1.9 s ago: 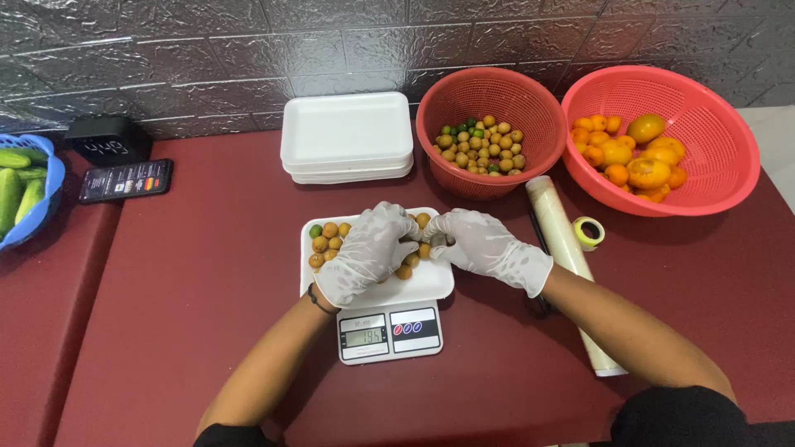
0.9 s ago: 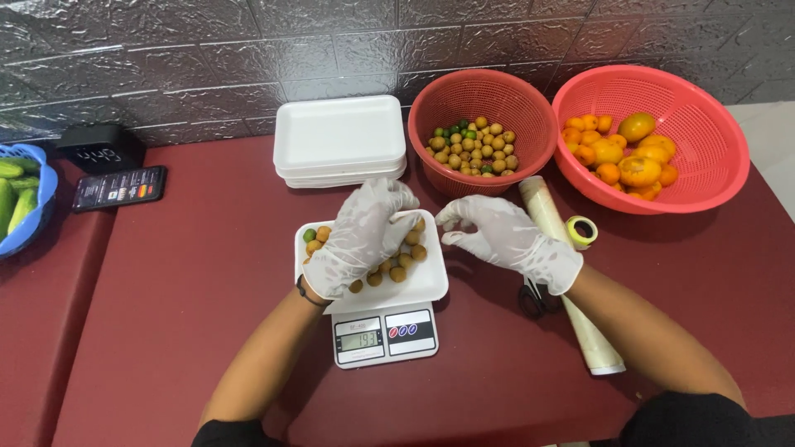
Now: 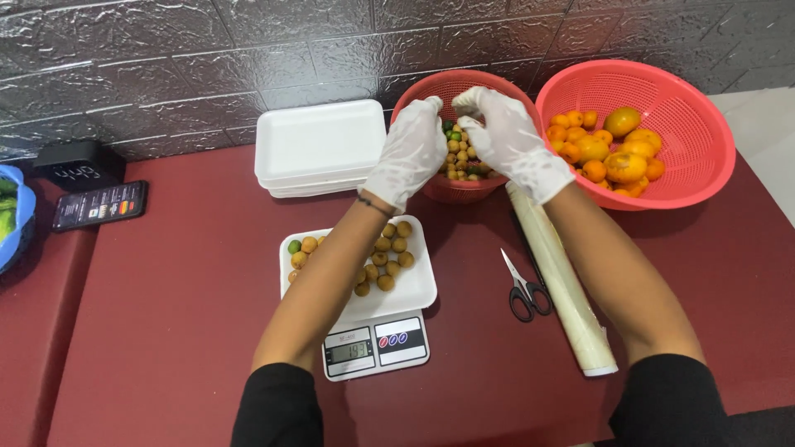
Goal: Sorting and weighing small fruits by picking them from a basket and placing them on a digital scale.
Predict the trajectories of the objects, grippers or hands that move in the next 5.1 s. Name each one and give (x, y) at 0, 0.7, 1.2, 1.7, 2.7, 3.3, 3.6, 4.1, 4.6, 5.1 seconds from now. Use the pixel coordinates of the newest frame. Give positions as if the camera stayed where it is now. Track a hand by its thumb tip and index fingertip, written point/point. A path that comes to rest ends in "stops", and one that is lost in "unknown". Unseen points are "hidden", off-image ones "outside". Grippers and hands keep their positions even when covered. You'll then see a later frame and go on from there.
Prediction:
small round yellow-brown fruit: hidden hidden hidden hidden hidden (440, 117) (439, 114) (426, 160) (404, 256) (406, 279)
left hand: (436, 119)/(442, 101) (442, 127)/(434, 120) (437, 127)/(433, 128) (430, 130)/(429, 140) (430, 132)/(430, 133) (434, 131)/(433, 116) (426, 122)/(432, 116) (418, 173)/(420, 161) (397, 270)/(399, 256) (395, 291)/(386, 273)
right hand: (461, 120)/(455, 109) (451, 143)/(449, 127) (469, 95)/(458, 125) (451, 148)/(454, 142) (441, 148)/(441, 131) (442, 128)/(442, 113) (442, 125)/(442, 108) (423, 176)/(422, 152) (410, 270)/(401, 248) (413, 290)/(412, 272)

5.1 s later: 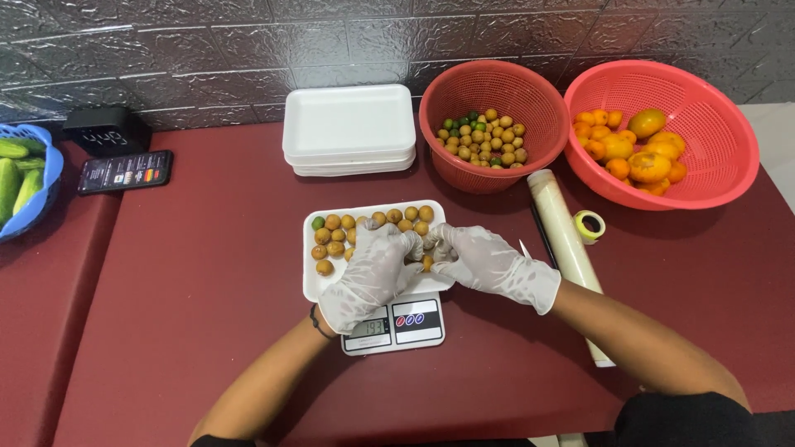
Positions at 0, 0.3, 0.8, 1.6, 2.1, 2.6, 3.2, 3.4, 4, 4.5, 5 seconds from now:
left hand: (418, 272)/(411, 254) (417, 272)/(411, 251) (413, 274)/(408, 253) (432, 245)/(417, 252) (464, 194)/(465, 193) (493, 116)/(498, 101) (485, 127)/(482, 120) (479, 134)/(476, 132) (482, 137)/(473, 133) (482, 131)/(477, 127) (478, 116)/(480, 91)
right hand: (440, 270)/(438, 252) (439, 272)/(437, 253) (447, 269)/(442, 251) (449, 252)/(448, 244) (488, 212)/(487, 207) (520, 119)/(518, 112) (485, 125)/(481, 115) (489, 146)/(481, 131) (484, 138)/(485, 129) (484, 142)/(490, 139) (488, 123)/(484, 111)

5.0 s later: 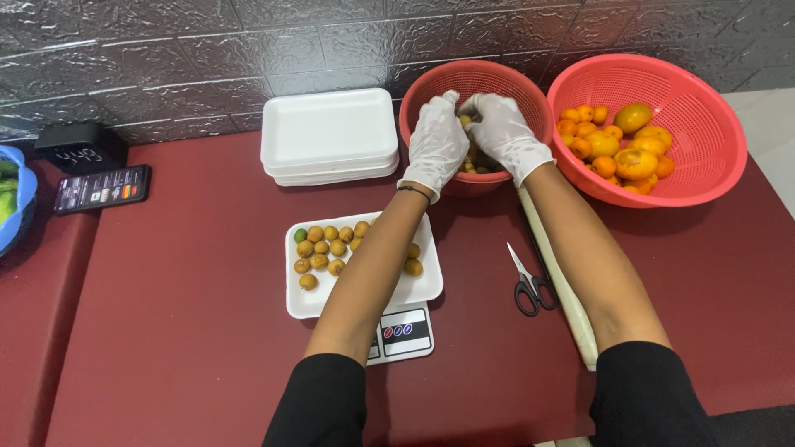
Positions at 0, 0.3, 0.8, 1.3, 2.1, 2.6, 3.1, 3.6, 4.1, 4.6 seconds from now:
small round yellow-brown fruit: (465, 120) (470, 112) (447, 173) (403, 255) (418, 287) stops
left hand: (457, 119)/(458, 94) (450, 113)/(451, 82) (442, 177)/(441, 166) (404, 269)/(402, 250) (415, 301)/(411, 273) (407, 296)/(405, 269) (408, 295)/(405, 275) (420, 273)/(408, 271) (459, 198)/(443, 212) (472, 136)/(472, 102)
right hand: (468, 126)/(464, 114) (477, 120)/(466, 102) (446, 190)/(445, 165) (414, 261)/(407, 244) (426, 297)/(432, 282) (434, 294)/(438, 283) (433, 294)/(436, 286) (442, 282)/(440, 272) (475, 213)/(473, 196) (483, 128)/(477, 106)

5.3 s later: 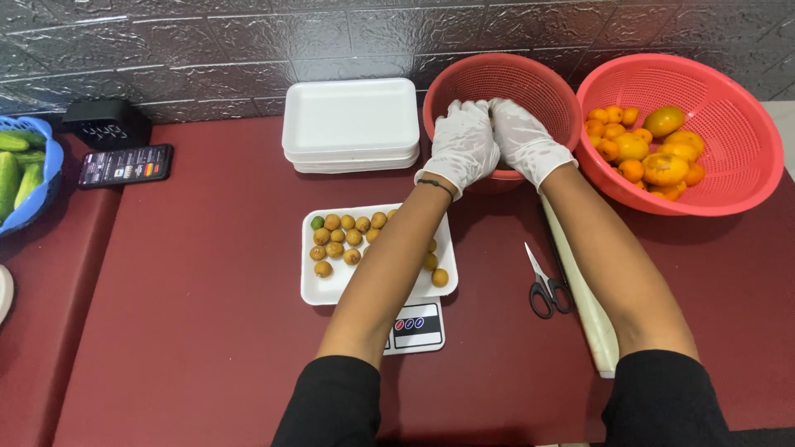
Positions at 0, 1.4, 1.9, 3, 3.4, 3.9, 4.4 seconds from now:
small round yellow-brown fruit: hidden hidden hidden hidden (491, 115) (449, 189) (415, 262)
left hand: (488, 137)/(483, 113) (490, 138)/(481, 134) (489, 139)/(481, 133) (492, 132)/(493, 106) (476, 119)/(478, 106) (442, 199)/(443, 188) (408, 272)/(406, 262)
right hand: (488, 107)/(487, 96) (495, 114)/(491, 105) (496, 118)/(490, 112) (486, 129)/(487, 118) (496, 124)/(489, 105) (449, 199)/(446, 181) (424, 267)/(419, 255)

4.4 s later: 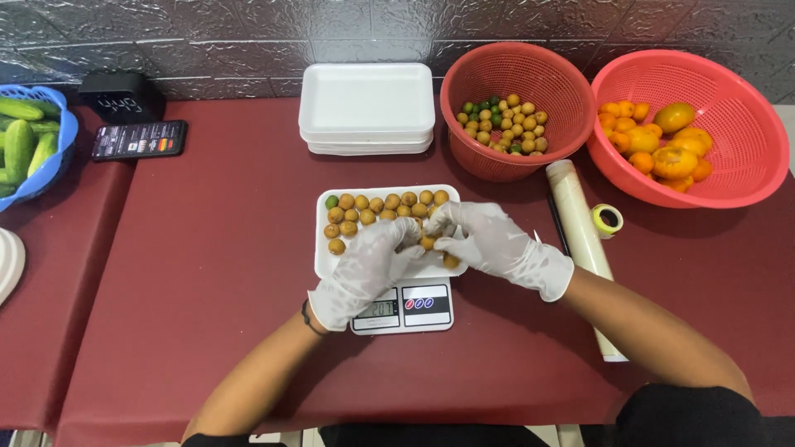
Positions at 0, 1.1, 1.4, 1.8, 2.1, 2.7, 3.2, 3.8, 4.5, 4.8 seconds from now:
small round yellow-brown fruit: (427, 242) (433, 256) stops
left hand: (422, 250)/(420, 241) (427, 272)/(422, 244) (427, 271)/(421, 242) (433, 246)/(422, 234) (451, 224)/(439, 225) (497, 111)/(502, 86) (510, 128)/(515, 113) (505, 133)/(501, 122) (504, 130)/(503, 116) (500, 124)/(504, 99)
right hand: (438, 245)/(434, 233) (444, 250)/(441, 243) (441, 250)/(438, 244) (449, 240)/(446, 232) (472, 231)/(466, 220) (549, 111)/(539, 101) (520, 101)/(517, 93) (514, 111)/(509, 103) (512, 123)/(505, 113) (526, 112)/(510, 98)

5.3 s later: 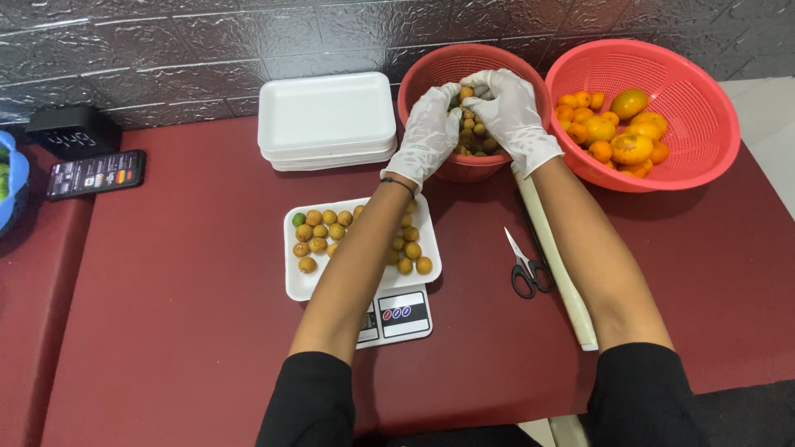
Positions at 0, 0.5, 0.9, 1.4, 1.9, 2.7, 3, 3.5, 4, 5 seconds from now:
small round yellow-brown fruit: (466, 93) (414, 133) (375, 213) (373, 260) (372, 270) (374, 275) (374, 275) hidden hidden hidden
left hand: (454, 112)/(456, 83) (411, 145)/(408, 132) (372, 228)/(372, 218) (365, 264)/(365, 256) (366, 276)/(356, 269) (368, 281)/(356, 271) (372, 281)/(359, 270) (387, 267)/(377, 260) (427, 237)/(423, 228) (468, 130)/(473, 107)
right hand: (476, 102)/(463, 83) (423, 141)/(411, 118) (393, 219)/(378, 200) (387, 255)/(373, 253) (386, 265)/(383, 266) (394, 265)/(395, 268) (393, 267)/(391, 268) (415, 255)/(406, 248) (471, 227)/(457, 217) (468, 126)/(471, 128)

